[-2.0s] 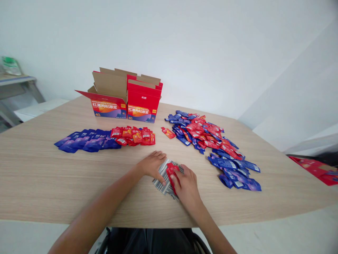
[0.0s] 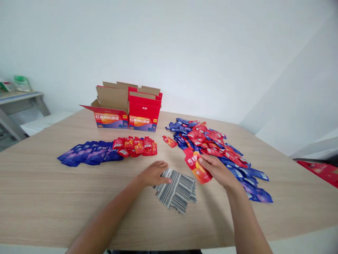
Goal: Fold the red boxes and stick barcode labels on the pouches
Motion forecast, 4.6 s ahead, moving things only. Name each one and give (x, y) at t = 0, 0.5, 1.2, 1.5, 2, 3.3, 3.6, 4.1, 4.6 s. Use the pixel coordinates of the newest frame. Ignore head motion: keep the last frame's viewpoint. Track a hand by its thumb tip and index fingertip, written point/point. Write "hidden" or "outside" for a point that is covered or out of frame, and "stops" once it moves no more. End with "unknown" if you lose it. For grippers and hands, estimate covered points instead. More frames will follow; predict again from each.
red pouch: (198, 166) (177, 158) (156, 150) stops
red pouch: (170, 141) (170, 141) (170, 142) (173, 154) (179, 160) (174, 181) (175, 172) (177, 182) (179, 157)
left hand: (172, 186)/(171, 169) (170, 189)/(172, 170) (170, 188)/(168, 167) (169, 186)/(167, 166) (169, 182)/(164, 164) (172, 193)/(168, 166) stops

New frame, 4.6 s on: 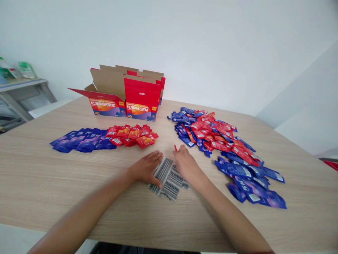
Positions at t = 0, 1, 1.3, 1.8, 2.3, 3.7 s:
red pouch: (176, 150) (171, 168) (172, 158) (172, 173) (173, 156) (163, 161)
left hand: (162, 187)/(164, 158) (163, 187)/(163, 157) (164, 185)/(161, 155) (162, 167)/(160, 159) (163, 160)/(159, 157) (155, 150)/(162, 155)
right hand: (174, 164)/(171, 157) (167, 168)/(170, 157) (169, 159)/(170, 146) (167, 171)/(164, 160) (169, 154)/(172, 141) (161, 153)/(164, 158)

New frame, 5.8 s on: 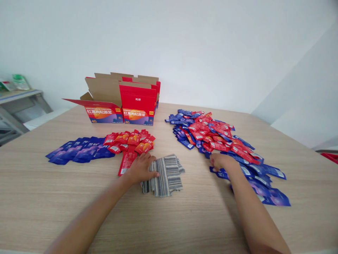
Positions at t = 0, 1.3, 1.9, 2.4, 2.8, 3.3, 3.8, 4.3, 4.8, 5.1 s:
grey striped cloth: (164, 176) (162, 183) (170, 189) (169, 193) (168, 193) (170, 197) (169, 192) (170, 194) (165, 193) (169, 189)
blue pouch: (219, 170) (171, 170) (189, 201) (184, 177) (180, 190) (170, 168) (180, 185) (185, 181) (176, 183) (181, 180)
left hand: (158, 174)/(156, 161) (167, 186)/(160, 166) (172, 196)/(165, 173) (169, 200)/(169, 175) (169, 200)/(169, 176) (167, 198)/(170, 167) (168, 199)/(165, 175) (168, 184)/(166, 175) (170, 168)/(169, 175) (168, 166)/(175, 169)
right hand: (215, 169)/(213, 165) (168, 170)/(167, 160) (185, 195)/(182, 183) (174, 187)/(177, 174) (174, 214)/(175, 188) (165, 179)/(165, 165) (174, 193)/(175, 179) (189, 193)/(180, 182) (176, 179)/(177, 166) (182, 176)/(180, 167)

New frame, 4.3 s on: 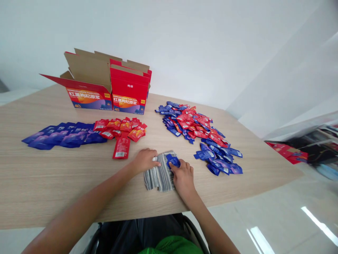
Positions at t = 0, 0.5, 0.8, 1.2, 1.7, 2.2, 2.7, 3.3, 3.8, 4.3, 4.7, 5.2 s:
grey striped cloth: (161, 173) (157, 171) (161, 167) (161, 168) (162, 172) (168, 170) (170, 167) (168, 170) (169, 160) (174, 173) (167, 164) (178, 158)
blue pouch: (173, 162) (167, 163) (170, 161) (168, 153) (166, 158) (186, 169) (134, 141) (132, 150) stops
blue pouch: (204, 155) (204, 155) (204, 155) (204, 155) (204, 155) (204, 155) (204, 155) (201, 157) (196, 157) (178, 156) (171, 153) (164, 153)
left hand: (159, 165)/(157, 158) (162, 150)/(161, 156) (161, 149)/(166, 151) (158, 151)/(168, 155) (162, 157)/(166, 157) (162, 157)/(171, 160) (156, 151)/(168, 156) (163, 153)/(167, 157) (162, 146)/(169, 149) (170, 154)/(179, 156) (162, 146)/(175, 149) (155, 144)/(172, 148)
right hand: (176, 170)/(169, 163) (167, 159)/(168, 149) (171, 158)/(170, 151) (166, 158)/(170, 147) (166, 162)/(166, 152) (185, 168)/(184, 160) (142, 141)/(138, 135) (201, 161)/(198, 155) (204, 149)/(196, 152) (176, 155)/(179, 145) (166, 163)/(165, 150) (157, 168)/(159, 148)

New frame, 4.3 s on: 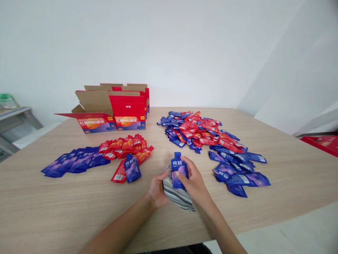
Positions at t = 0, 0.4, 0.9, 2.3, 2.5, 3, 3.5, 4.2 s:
grey striped cloth: (177, 193) (168, 183) (179, 174) (168, 178) (167, 177) (171, 174) (165, 178) (169, 187)
blue pouch: (179, 172) (169, 170) (161, 172) (166, 185) (168, 188) (164, 195) (170, 180) (176, 165)
left hand: (171, 170)/(181, 172) (161, 163)/(175, 164) (154, 161)/(172, 164) (158, 161)/(173, 165) (159, 161)/(174, 166) (158, 161)/(170, 169) (159, 162)/(174, 166) (163, 165)/(177, 169)
right hand: (177, 171)/(180, 159) (166, 182)/(165, 166) (156, 188)/(156, 166) (164, 200)/(161, 168) (167, 202)/(161, 174) (159, 209)/(155, 178) (157, 207)/(161, 170) (171, 170)/(168, 160)

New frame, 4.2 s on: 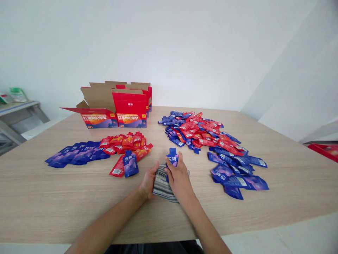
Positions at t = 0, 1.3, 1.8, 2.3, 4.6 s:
grey striped cloth: (165, 183) (160, 166) (162, 182) hidden (173, 179)
blue pouch: (172, 162) (170, 173) (162, 170) (173, 156) (127, 154)
left hand: (160, 162)/(174, 167) (136, 153)/(158, 151) (144, 156)/(168, 158) unknown
right hand: (168, 167)/(165, 157) (173, 172)/(165, 167) (163, 174)/(160, 164) (173, 163)/(174, 153) (179, 164)/(177, 152)

